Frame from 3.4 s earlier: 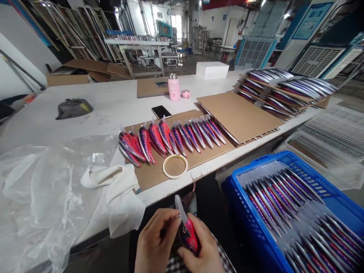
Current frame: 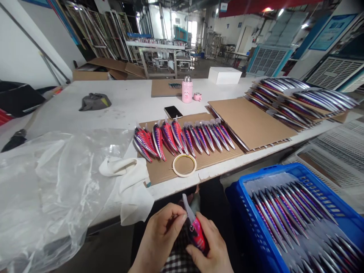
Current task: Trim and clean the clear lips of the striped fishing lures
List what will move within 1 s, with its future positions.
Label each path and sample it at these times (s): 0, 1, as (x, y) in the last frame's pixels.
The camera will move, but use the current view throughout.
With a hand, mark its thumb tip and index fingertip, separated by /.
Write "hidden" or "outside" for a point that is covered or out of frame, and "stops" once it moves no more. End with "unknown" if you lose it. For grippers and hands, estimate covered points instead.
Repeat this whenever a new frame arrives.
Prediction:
left hand: (184, 215)/(185, 223) (178, 218)/(176, 224)
right hand: (195, 248)/(194, 215) (193, 253)/(189, 221)

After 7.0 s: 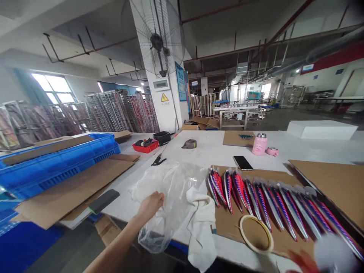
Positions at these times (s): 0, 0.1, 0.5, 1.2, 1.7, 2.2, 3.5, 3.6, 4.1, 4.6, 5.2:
left hand: (165, 200)/(163, 200) (166, 200)/(163, 201) (163, 194)/(160, 193) outside outside outside outside outside outside outside outside

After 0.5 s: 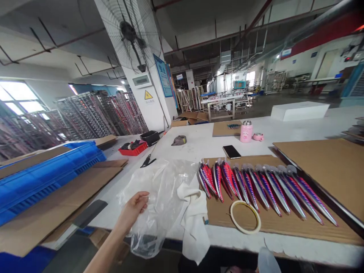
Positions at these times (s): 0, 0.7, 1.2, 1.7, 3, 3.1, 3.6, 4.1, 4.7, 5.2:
left hand: (152, 196)/(149, 196) (230, 268)/(229, 272) outside (230, 272)/outside outside outside outside outside outside outside

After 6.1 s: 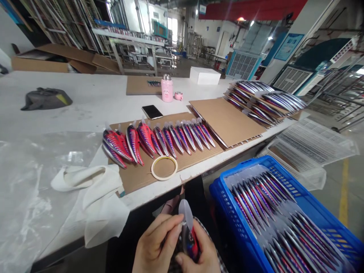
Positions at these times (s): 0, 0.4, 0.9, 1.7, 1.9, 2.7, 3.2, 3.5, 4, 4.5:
pink and purple striped fishing lure with clear lip: (188, 236) (187, 237) (186, 237) (189, 249) (188, 249) (185, 234) (185, 238) (185, 239) (185, 236) (189, 250)
left hand: (177, 227)/(184, 219) (178, 227)/(180, 227) (176, 236)/(178, 227) (177, 249)/(179, 232) (176, 237)/(179, 236) (179, 228)/(176, 226) (178, 230)/(176, 228) (177, 235)/(175, 232) (176, 237)/(179, 237) (178, 231)/(179, 229)
right hand: (181, 259)/(184, 220) (181, 261)/(181, 221) (179, 259)/(179, 222) (183, 223)/(184, 243) (181, 221)/(181, 243) (176, 248)/(174, 227) (176, 255)/(175, 224) (174, 255)/(173, 229) (175, 251)/(174, 228) (186, 250)/(175, 227)

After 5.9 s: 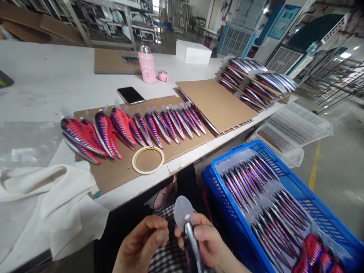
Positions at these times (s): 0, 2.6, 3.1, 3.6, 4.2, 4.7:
pink and purple striped fishing lure with clear lip: (191, 239) hidden hidden (114, 244) (84, 242) (103, 236)
thin tape-wrapped blade: (96, 195) (96, 195) hidden hidden (87, 196) (108, 187)
right hand: (195, 235)/(179, 235) (106, 200)/(89, 195) (95, 200)/(92, 199) (93, 201)/(90, 200) (87, 198)/(83, 200) (118, 169)/(112, 171)

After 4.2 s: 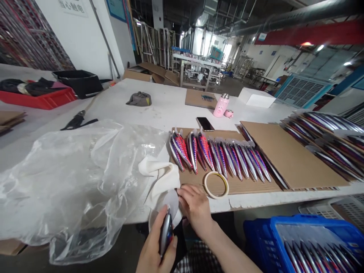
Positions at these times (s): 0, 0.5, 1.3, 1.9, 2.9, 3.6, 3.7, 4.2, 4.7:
pink and purple striped fishing lure with clear lip: (167, 229) (174, 232) stops
thin tape-wrapped blade: (177, 192) (214, 198) (211, 200) (209, 207) (200, 205) stops
left hand: (167, 232)/(165, 211) (171, 236)/(173, 213) (172, 237)/(174, 215) stops
right hand: (179, 194)/(175, 194) (227, 188)/(220, 187) (208, 202)/(204, 200) (193, 208)/(191, 208) (189, 213)/(185, 217) (187, 212)/(184, 215) stops

